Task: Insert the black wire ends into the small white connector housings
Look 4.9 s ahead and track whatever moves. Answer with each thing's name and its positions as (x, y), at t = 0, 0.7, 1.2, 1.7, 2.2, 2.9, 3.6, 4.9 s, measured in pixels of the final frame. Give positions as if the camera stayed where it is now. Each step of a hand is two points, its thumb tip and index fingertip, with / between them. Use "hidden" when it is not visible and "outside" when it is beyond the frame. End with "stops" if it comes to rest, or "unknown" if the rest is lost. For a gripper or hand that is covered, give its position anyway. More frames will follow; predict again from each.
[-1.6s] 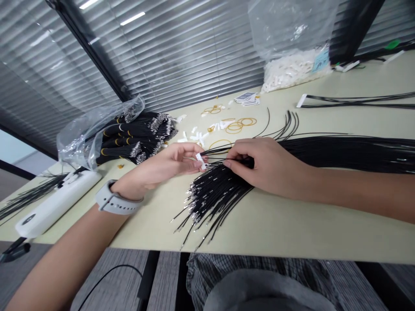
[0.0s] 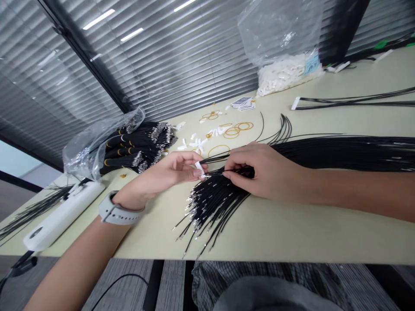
white connector housing with black wires: (200, 169) (200, 170) (201, 169) (200, 169) (202, 172) (206, 171) (205, 172) (213, 178)
left hand: (205, 175)/(207, 169) (206, 176)/(207, 169) (205, 176)/(208, 169) (206, 175)/(209, 170) (208, 179)/(212, 174) (210, 175)/(213, 166) (210, 174)/(212, 165) (219, 181)/(223, 176)
right hand: (229, 173)/(232, 178) (230, 172)/(232, 175) (230, 173)/(233, 177) (230, 175)/(234, 179) (229, 175)/(232, 178) (229, 173)/(231, 177) (228, 175)/(230, 179) (224, 182)/(226, 186)

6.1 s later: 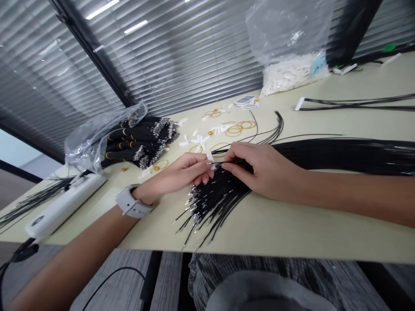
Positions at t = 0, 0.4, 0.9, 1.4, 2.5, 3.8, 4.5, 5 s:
left hand: (215, 162)/(211, 179) (213, 163)/(208, 178) (209, 158)/(203, 175) (209, 157)/(205, 175) (211, 160)/(206, 179) (211, 160)/(207, 176) (216, 166)/(212, 183) (217, 168)/(213, 185)
right hand: (227, 166)/(230, 167) (227, 165)/(230, 167) (226, 168)/(225, 162) (229, 164)/(225, 167) (234, 166)/(232, 171) (234, 161)/(236, 165) (233, 166)/(228, 170) (238, 165)/(228, 171)

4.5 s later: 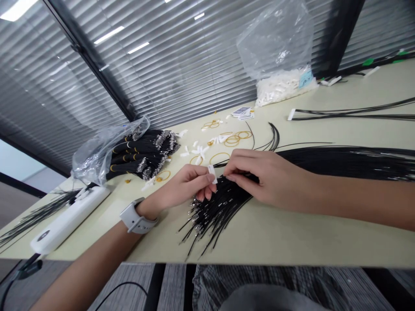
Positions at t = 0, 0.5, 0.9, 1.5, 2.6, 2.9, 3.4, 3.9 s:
white connector housing with black wires: (213, 175) (213, 175) (212, 177) (213, 177) (207, 166) (210, 111) (271, 49) (311, 8)
left hand: (217, 176)/(214, 192) (217, 178)/(214, 194) (217, 179)/(215, 195) (216, 181)/(215, 196) (211, 167)/(211, 185) (247, 179)/(235, 158) (293, 171)/(266, 148) (295, 169)/(264, 157)
right hand: (232, 176)/(228, 180) (237, 175)/(228, 181) (243, 176)/(230, 182) (244, 179)/(231, 185) (231, 173)/(224, 153) (227, 134)/(246, 138) outside (315, 66)/(314, 70)

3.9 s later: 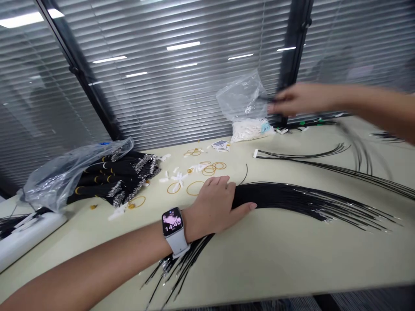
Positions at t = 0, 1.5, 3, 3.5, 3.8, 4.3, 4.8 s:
white connector housing with black wires: (258, 97) (241, 157) stops
white connector housing: hidden (186, 182) (177, 208) (176, 205) (175, 204) (175, 210) (176, 215)
left hand: (255, 204)/(235, 190) (187, 190)/(187, 183) (183, 214)/(180, 211) (181, 211)/(179, 206) (180, 210)/(179, 205) (180, 215)/(178, 212) (183, 218)/(179, 216)
right hand: (267, 126)/(268, 127) (192, 186)/(188, 177) (190, 210)/(193, 213) (197, 205)/(197, 209) (200, 206)/(198, 209) (198, 206)/(196, 209) (196, 203)/(195, 208)

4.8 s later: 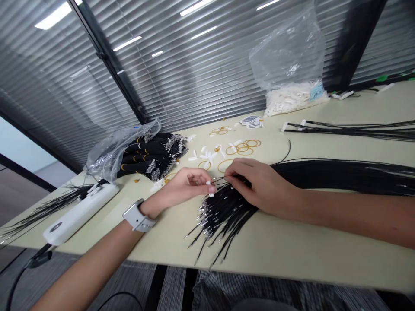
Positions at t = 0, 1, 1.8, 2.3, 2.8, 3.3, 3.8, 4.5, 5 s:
white connector housing: (210, 188) (215, 192) (207, 179) (208, 180) (212, 186) (213, 187) (213, 188) (213, 189) (216, 195)
left hand: (217, 191)/(213, 189) (220, 199)/(216, 194) (212, 182)/(209, 180) (214, 184)/(210, 180) (217, 189)/(213, 186) (218, 192)/(213, 188) (218, 192)/(214, 188) (218, 195)/(215, 190) (219, 200)/(218, 193)
right hand: (231, 177)/(229, 181) (228, 183)/(228, 189) (227, 186)/(226, 186) (229, 178)/(227, 182) (229, 181)/(224, 181) (230, 184)/(223, 184) (230, 185)/(221, 180) (229, 185)/(222, 181) (231, 189)/(221, 183)

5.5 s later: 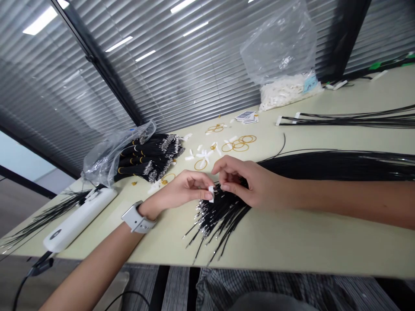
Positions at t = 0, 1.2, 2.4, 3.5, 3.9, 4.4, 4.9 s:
white connector housing: (211, 194) (212, 198) (206, 177) (203, 172) (202, 172) (206, 179) (211, 184)
left hand: (214, 197)/(214, 192) (216, 203)/(214, 197) (207, 176)/(211, 172) (205, 171)/(206, 167) (204, 171)/(206, 169) (210, 178)/(209, 175) (214, 179)/(213, 178)
right hand: (225, 187)/(215, 176) (218, 188)/(215, 184) (226, 194)/(222, 200) (233, 176)/(233, 180) (232, 176)/(232, 180) (229, 178)/(231, 183) (227, 180)/(227, 184)

